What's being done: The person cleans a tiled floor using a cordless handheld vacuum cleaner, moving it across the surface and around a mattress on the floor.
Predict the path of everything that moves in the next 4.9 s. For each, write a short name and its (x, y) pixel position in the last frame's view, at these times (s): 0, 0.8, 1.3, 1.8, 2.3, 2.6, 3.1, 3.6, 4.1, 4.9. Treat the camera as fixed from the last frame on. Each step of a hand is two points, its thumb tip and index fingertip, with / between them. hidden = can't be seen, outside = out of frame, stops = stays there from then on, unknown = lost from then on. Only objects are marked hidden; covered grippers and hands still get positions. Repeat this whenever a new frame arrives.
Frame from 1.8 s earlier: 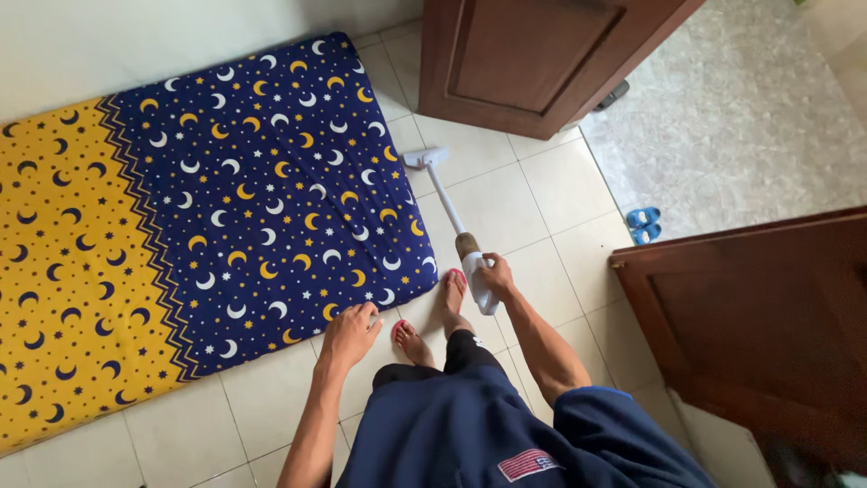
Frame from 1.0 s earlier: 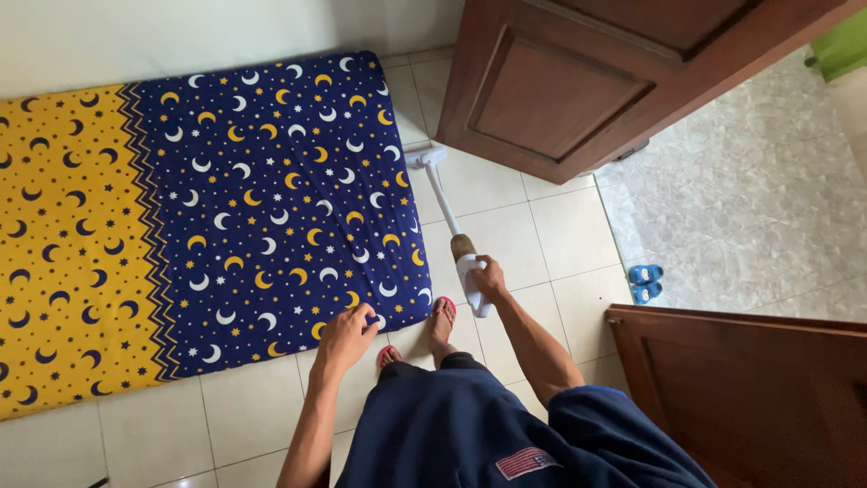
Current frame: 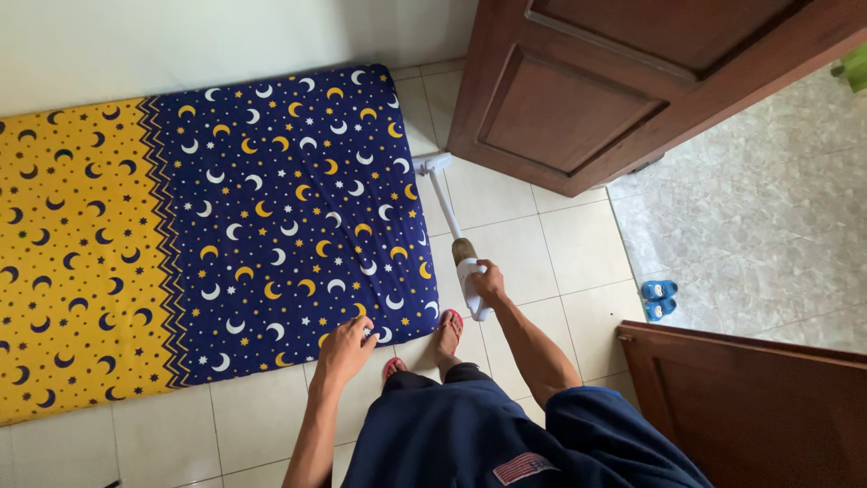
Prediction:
white cordless stick vacuum cleaner: (462, 249) (460, 233) (461, 226) (464, 247) (473, 284) (479, 304) (484, 303) (509, 297) (536, 306) (588, 341)
left hand: (375, 335)/(368, 329) (370, 333)/(361, 327) (368, 338)/(360, 330) (368, 344)/(361, 338) (374, 365)/(367, 359) (372, 377)/(366, 368) (384, 388)/(377, 381) (436, 429)/(429, 424) (502, 470)/(493, 470) outside
right hand: (473, 271)/(476, 257) (470, 252)/(472, 239) (468, 243)/(473, 230) (476, 268)/(478, 253) (484, 308)/(489, 292) (491, 330)/(496, 313) (494, 326)/(500, 309) (523, 315)/(522, 300) (553, 320)/(547, 303) (612, 353)/(600, 336)

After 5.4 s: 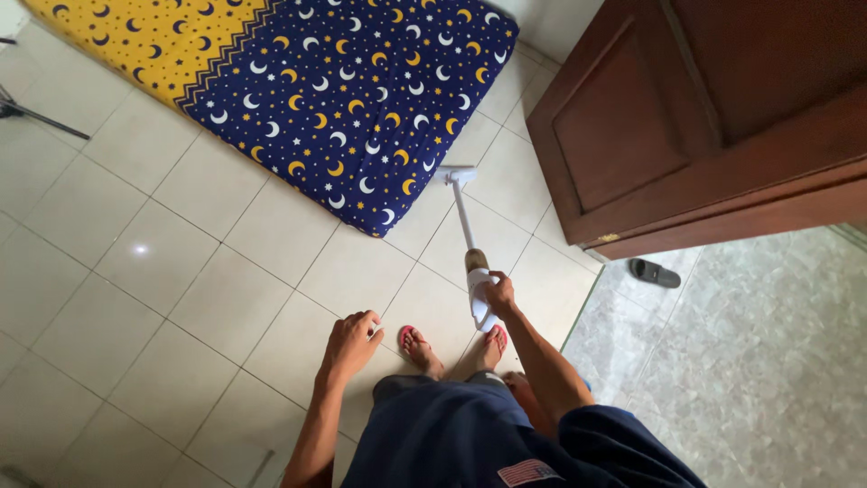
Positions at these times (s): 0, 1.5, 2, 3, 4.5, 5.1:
white cordless stick vacuum cleaner: (475, 260) (536, 241) (536, 222) (575, 144) (581, 182) (586, 156)
left hand: (382, 330)/(375, 324) (455, 309)/(446, 305) (458, 292)/(451, 285) (516, 205)/(506, 203) (554, 249)/(545, 252) (538, 228)/(531, 229)
right hand: (484, 279)/(488, 266) (545, 259)/(547, 244) (546, 236)/(547, 225) (585, 158)/(585, 149) (594, 196)/(591, 184) (597, 170)/(596, 158)

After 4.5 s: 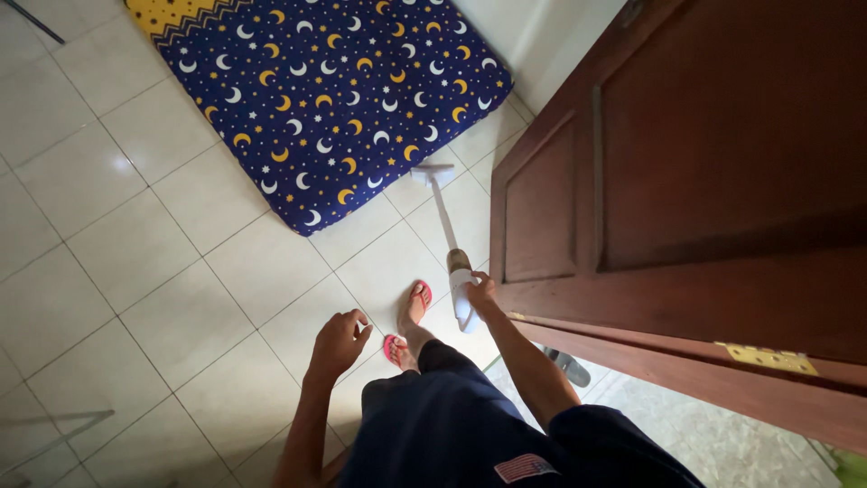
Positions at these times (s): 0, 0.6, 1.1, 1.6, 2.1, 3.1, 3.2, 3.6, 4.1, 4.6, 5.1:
white cordless stick vacuum cleaner: (458, 260) (472, 236) (474, 183) (475, 154) (460, 131) (458, 103) (458, 103) (450, 113) (457, 137) (462, 175) (452, 198)
left hand: (371, 327)/(363, 327) (364, 299)/(358, 298) (362, 225)/(356, 223) (355, 172)/(350, 171) (339, 115)/(333, 114) (326, 93)/(322, 94) (327, 91)/(323, 91) (329, 90)/(325, 96) (365, 127)/(360, 129) (385, 195)/(382, 183) (365, 225)/(361, 222)
right hand: (464, 279)/(468, 266) (475, 253)/(482, 241) (474, 196)/(484, 190) (474, 169)/(485, 164) (455, 144)/(467, 143) (455, 113)/(466, 113) (454, 113)/(464, 113) (447, 124)/(458, 125) (452, 152)/(463, 150) (460, 190)/(469, 187) (452, 211)/(461, 207)

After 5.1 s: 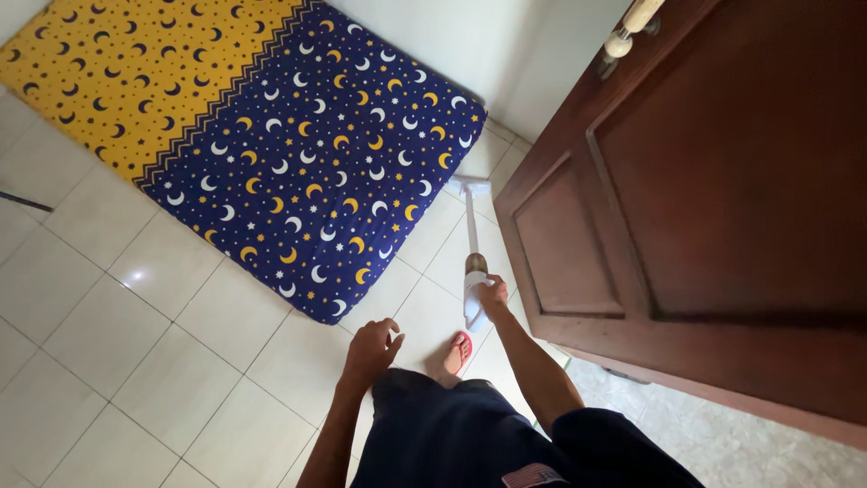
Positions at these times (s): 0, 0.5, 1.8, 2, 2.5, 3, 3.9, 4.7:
white cordless stick vacuum cleaner: (475, 264) (451, 302) (421, 392) (424, 410) (423, 427) (417, 395) (357, 450) outside
left hand: (402, 335)/(397, 332) (355, 371)/(348, 366) outside outside outside outside outside outside
right hand: (480, 280)/(487, 270) (454, 315)/(463, 305) (425, 413)/(435, 395) (432, 434)/(439, 414) (429, 453)/(435, 432) (423, 418)/(429, 399) (360, 476)/(372, 454) outside

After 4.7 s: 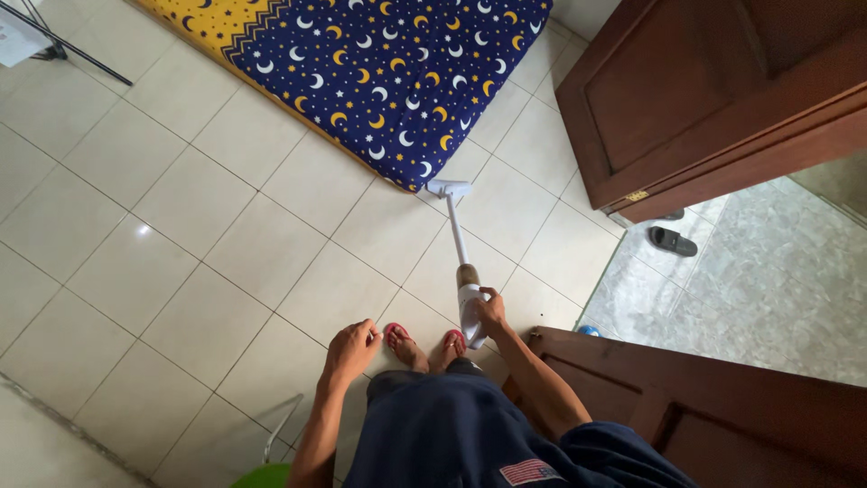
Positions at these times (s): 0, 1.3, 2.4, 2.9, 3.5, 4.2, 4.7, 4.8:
white cordless stick vacuum cleaner: (467, 275) (481, 302) (431, 307) (408, 309) (359, 318) (396, 251) (401, 240) (398, 246)
left hand: (380, 334)/(372, 335) (411, 363)/(403, 365) (348, 407)/(341, 408) (327, 392)/(320, 393) (327, 388)/(320, 389) (347, 353)/(341, 360) (354, 328)/(348, 333) (355, 325)/(349, 331)
right hand: (472, 295)/(478, 282) (496, 324)/(494, 308) (447, 321)/(443, 305) (424, 326)/(422, 310) (381, 334)/(377, 316) (411, 263)/(408, 250) (415, 252)/(411, 240) (417, 257)/(411, 247)

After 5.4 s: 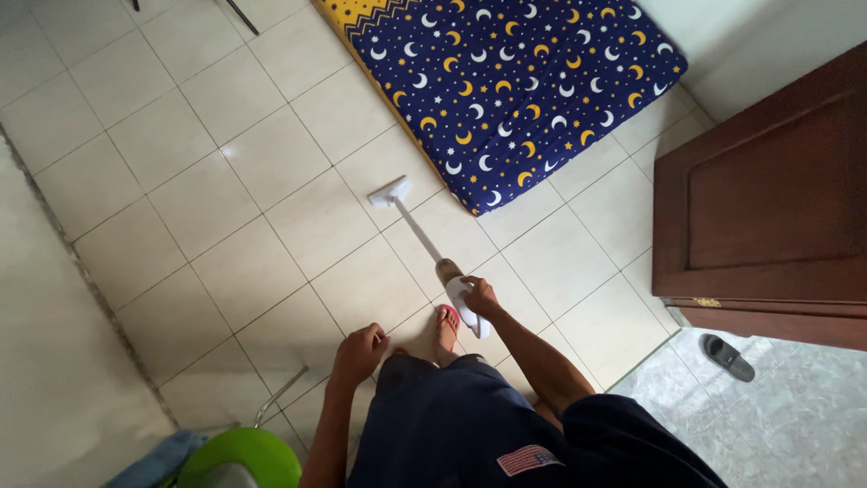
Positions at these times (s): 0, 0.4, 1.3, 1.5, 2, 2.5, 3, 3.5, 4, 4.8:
white cordless stick vacuum cleaner: (447, 271) (463, 280) (455, 334) (465, 334) (489, 303) (502, 285) (487, 260) (459, 225) (430, 187) (392, 150)
left hand: (387, 339)/(381, 340) (401, 344)/(392, 344) (388, 407)/(381, 406) (404, 405)/(397, 401) (448, 382)/(437, 382) (429, 377)/(421, 378) (402, 368)/(394, 371) (383, 300)/(377, 301) (363, 283)/(359, 286) (333, 271)/(325, 277)
right hand: (460, 289)/(459, 275) (477, 302)/(474, 288) (470, 355)/(467, 337) (476, 352)/(474, 335) (502, 316)/(498, 301) (517, 301)/(513, 286) (505, 278)/(501, 264) (476, 244)/(474, 230) (444, 204)/(444, 193) (402, 164)/(402, 153)

